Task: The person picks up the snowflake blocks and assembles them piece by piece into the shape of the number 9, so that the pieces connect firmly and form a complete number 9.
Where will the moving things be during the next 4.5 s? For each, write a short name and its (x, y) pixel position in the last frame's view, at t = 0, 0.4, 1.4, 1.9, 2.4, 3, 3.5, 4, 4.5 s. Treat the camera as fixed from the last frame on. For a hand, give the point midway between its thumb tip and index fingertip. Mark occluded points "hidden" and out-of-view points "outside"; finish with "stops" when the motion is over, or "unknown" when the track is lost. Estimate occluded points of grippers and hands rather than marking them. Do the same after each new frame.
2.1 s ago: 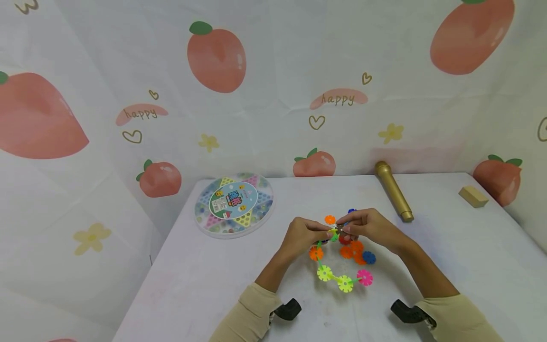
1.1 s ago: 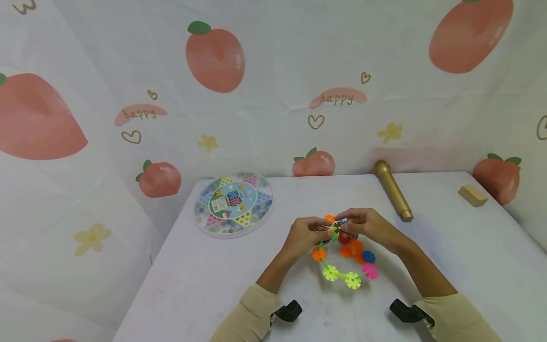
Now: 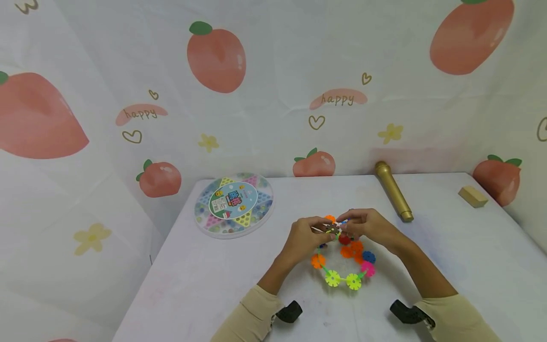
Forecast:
medium blue snowflake block: (368, 256) (368, 256) (367, 255) (369, 253) (359, 239) (344, 227) (339, 223) stops
right hand: (340, 227) (351, 232) (363, 258) (366, 261) (357, 245) (344, 230) (338, 226) stops

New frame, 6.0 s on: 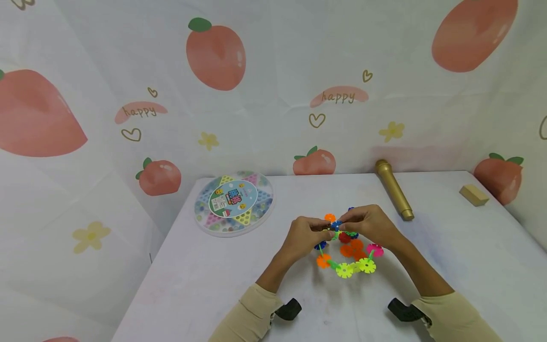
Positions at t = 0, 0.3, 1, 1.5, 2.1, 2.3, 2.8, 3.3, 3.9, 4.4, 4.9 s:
multicolored snowflake block chain: (344, 271) (345, 271) (348, 273) (348, 272) (348, 277) (349, 279) (348, 278) (351, 277) (354, 279) (350, 280) (347, 281)
green snowflake block: (352, 234) (352, 234) (352, 234) (352, 234) (352, 234) (352, 234) (352, 234) (352, 234) (352, 230) (350, 228) (344, 224)
right hand: (339, 228) (338, 229) (340, 227) (339, 226) (339, 228) (337, 230) (343, 222) (347, 227) (348, 235) (350, 229) (345, 224)

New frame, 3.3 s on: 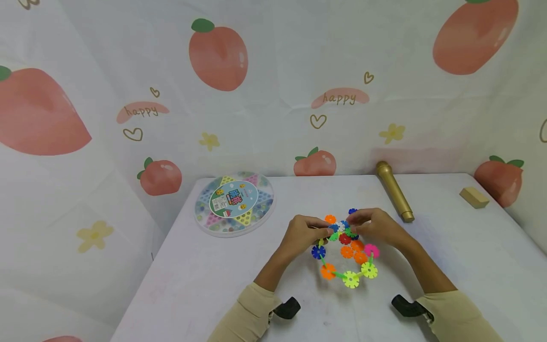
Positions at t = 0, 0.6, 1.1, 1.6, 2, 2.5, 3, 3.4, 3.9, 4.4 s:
multicolored snowflake block chain: (351, 278) (354, 279) (350, 281) (348, 281) (346, 281) (346, 283) (346, 283) (348, 282) (339, 283) (341, 283)
green snowflake block: (351, 232) (352, 231) (351, 228) (345, 225) (344, 226) (342, 228) (340, 229) stops
right hand: (347, 228) (348, 236) (350, 230) (345, 225) (343, 225) (342, 227) (339, 229) (340, 225) stops

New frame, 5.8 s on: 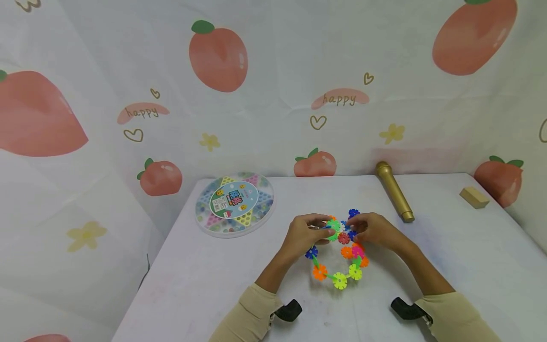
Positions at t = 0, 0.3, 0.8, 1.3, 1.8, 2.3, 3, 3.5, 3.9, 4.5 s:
multicolored snowflake block chain: (340, 280) (340, 280) (340, 279) (341, 278) (343, 277) (345, 278) (359, 280) (359, 283) (352, 279) (353, 280)
dark blue snowflake block: (352, 234) (355, 236) (345, 225) (343, 223) (339, 223) (338, 224) (338, 226) (336, 229) (331, 226) (331, 227)
right hand: (349, 236) (351, 240) (348, 228) (344, 227) (341, 228) (339, 229) (338, 231) (337, 233) (343, 229) (344, 236)

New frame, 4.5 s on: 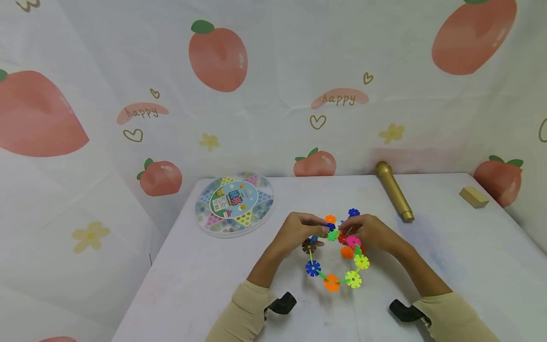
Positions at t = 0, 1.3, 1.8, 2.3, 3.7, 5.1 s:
multicolored snowflake block chain: (353, 279) (353, 279) (353, 280) (352, 279) (350, 279) (366, 258)
brown snowflake block: (309, 246) (311, 247) (311, 247) (310, 247) (311, 247) (320, 251)
red snowflake block: (343, 237) (344, 229) (343, 225) (342, 225) (340, 228) (333, 218)
right hand: (344, 236) (345, 231) (342, 226) (342, 225) (338, 226) (345, 220)

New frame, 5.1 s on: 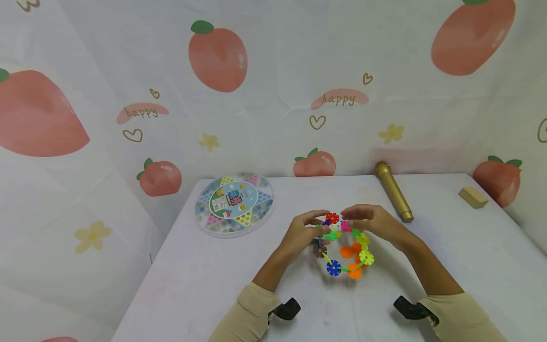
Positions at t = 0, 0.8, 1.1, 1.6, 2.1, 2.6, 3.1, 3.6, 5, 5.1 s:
multicolored snowflake block chain: (366, 257) (363, 259) (361, 261) (361, 265) (360, 268) (360, 267) (360, 267) (360, 269) (361, 264) (361, 264)
dark blue snowflake block: hidden hidden hidden hidden (353, 219) (353, 219) (353, 219) (352, 218) (340, 221) (340, 221)
right hand: (345, 220) (342, 226) (342, 226) (349, 219) (354, 213) (352, 212) (352, 215) (351, 217) (342, 224) (341, 224)

